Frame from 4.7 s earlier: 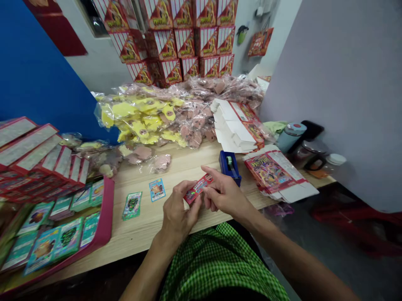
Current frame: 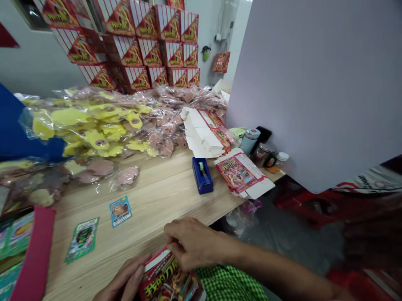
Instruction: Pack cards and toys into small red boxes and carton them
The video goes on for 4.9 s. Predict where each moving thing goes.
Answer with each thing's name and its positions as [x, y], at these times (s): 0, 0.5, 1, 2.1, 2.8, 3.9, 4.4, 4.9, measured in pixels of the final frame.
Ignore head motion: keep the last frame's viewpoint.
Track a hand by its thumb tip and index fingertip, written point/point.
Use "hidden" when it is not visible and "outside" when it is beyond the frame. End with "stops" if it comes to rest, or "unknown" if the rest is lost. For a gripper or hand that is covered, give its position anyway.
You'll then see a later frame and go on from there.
small red printed box: [170, 280] [168, 283] hidden [160, 207] [164, 203] [185, 231] [179, 232] [179, 232]
pink and yellow toy in clear bag: [127, 176] [127, 176] [127, 176] [127, 176] [127, 176] [129, 167] [143, 197] [155, 202]
right hand: [173, 254]/[173, 250] [174, 254]/[166, 256] [208, 179]/[206, 181] [158, 218]/[157, 184] [158, 211]/[170, 181] [120, 172]/[123, 169] [159, 173]/[168, 176] [170, 182]/[177, 185]

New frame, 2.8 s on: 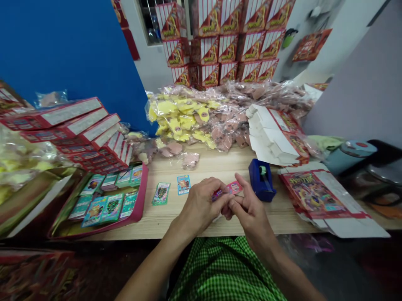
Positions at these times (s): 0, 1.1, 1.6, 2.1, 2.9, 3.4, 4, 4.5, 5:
small red printed box: [226, 192] [236, 226] [230, 224] [230, 224] [234, 218] [225, 210] [224, 196] [219, 211] [219, 211]
pink and yellow toy in clear bag: [190, 159] [195, 152] [209, 181] [219, 188] [262, 193] [256, 193] hidden hidden hidden
blue trading card: [183, 184] [183, 184] [183, 184] [183, 184] [183, 184] [183, 184] [183, 184] [182, 182] [188, 165]
green trading card: [161, 193] [161, 193] [161, 193] [161, 193] [161, 193] [161, 193] [161, 193] [164, 187] [162, 183]
left hand: [229, 194]/[228, 196] [221, 257]/[221, 218] [202, 170]/[200, 171] [213, 179]/[212, 181] [225, 238]/[231, 197] [225, 232]/[214, 192] [235, 224]/[206, 181] [165, 194]/[155, 185] [157, 181]/[158, 183]
right hand: [227, 197]/[234, 175] [190, 155]/[191, 152] [228, 165]/[233, 170] [238, 176]/[242, 181] [285, 186]/[276, 184] [273, 182]/[262, 182] [248, 171]/[236, 158] [186, 190]/[181, 185] [195, 164]/[191, 166]

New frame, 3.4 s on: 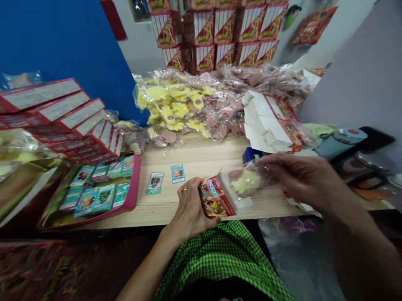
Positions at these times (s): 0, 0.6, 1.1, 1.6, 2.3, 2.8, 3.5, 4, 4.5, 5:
small red printed box: [217, 197] [217, 184] [212, 199] [212, 199] [212, 199] [219, 197] [207, 184] [205, 179] [206, 181] [202, 186]
blue trading card: [178, 173] [178, 173] [175, 171] [181, 154] [197, 157] [226, 160] hidden hidden hidden hidden
green trading card: [155, 182] [155, 182] [156, 177] [154, 173] [162, 162] [219, 165] [222, 166] [213, 164] [209, 165] hidden
left hand: [216, 217]/[206, 180] [226, 210]/[198, 170] [158, 184]/[147, 176] [150, 172]/[151, 173] [159, 164]/[164, 168] [218, 194]/[202, 177] [215, 197]/[190, 170] [218, 187]/[183, 165] [195, 175]/[189, 162] [185, 177]/[189, 175]
right hand: [264, 169]/[253, 169] [238, 157]/[226, 144] [179, 180]/[174, 175] [188, 153]/[185, 156] [203, 156]/[199, 159] [225, 160]/[227, 165] [232, 166]/[222, 160] [229, 174]/[216, 160] [222, 175]/[209, 162] [221, 176]/[212, 176]

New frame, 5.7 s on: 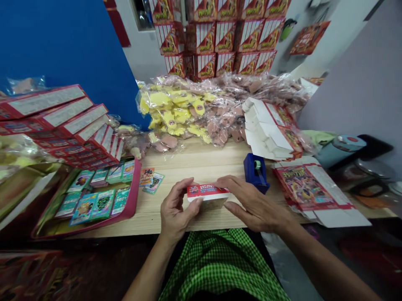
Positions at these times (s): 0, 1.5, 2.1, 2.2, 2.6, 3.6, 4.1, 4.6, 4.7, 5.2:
small red printed box: [208, 192] [232, 185] [232, 185] [232, 185] [229, 187] [228, 178] [4, 77] [11, 82] stops
left hand: [201, 198]/[194, 180] [228, 193]/[231, 193] [228, 195]/[233, 193] [227, 194]/[233, 190] [224, 199]/[232, 194] [223, 182]/[224, 174] outside [139, 159]/[137, 158] [155, 172]/[152, 170] [160, 172]/[153, 168]
right hand: [223, 202]/[214, 192] [262, 180]/[267, 183] [269, 195]/[267, 198] [257, 197]/[247, 194] [232, 192]/[227, 170] [236, 196]/[241, 179] unknown

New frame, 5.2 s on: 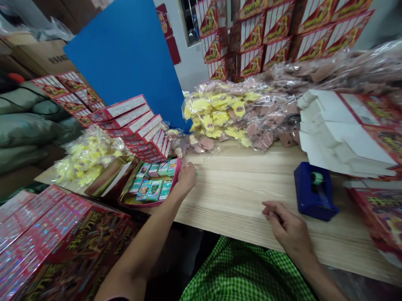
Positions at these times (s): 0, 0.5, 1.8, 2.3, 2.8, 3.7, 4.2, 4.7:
red and white display carton: [347, 131] [347, 131] [401, 121] [381, 116] [325, 79] [240, 199] [251, 214] [236, 187]
right hand: [270, 211]/[262, 206] [269, 212]/[262, 207] [361, 158]/[380, 150] [367, 136]/[383, 132] [360, 98]/[340, 136] [274, 163]/[263, 154] [259, 177]/[260, 182] [322, 191]/[300, 210]

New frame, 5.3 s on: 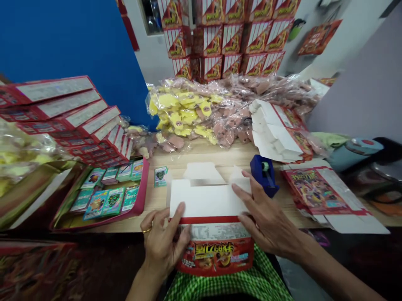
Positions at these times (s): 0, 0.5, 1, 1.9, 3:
red and white display carton: [210, 219] [206, 219] [216, 240] [215, 246] [213, 289]
left hand: [180, 224]/[182, 207] [176, 237]/[156, 210] [200, 265]/[205, 240] [199, 223]/[197, 211] [190, 239]/[195, 218]
right hand: [241, 212]/[234, 186] [250, 224]/[246, 187] [234, 249]/[221, 244] [231, 224]/[216, 216] [246, 233]/[235, 218]

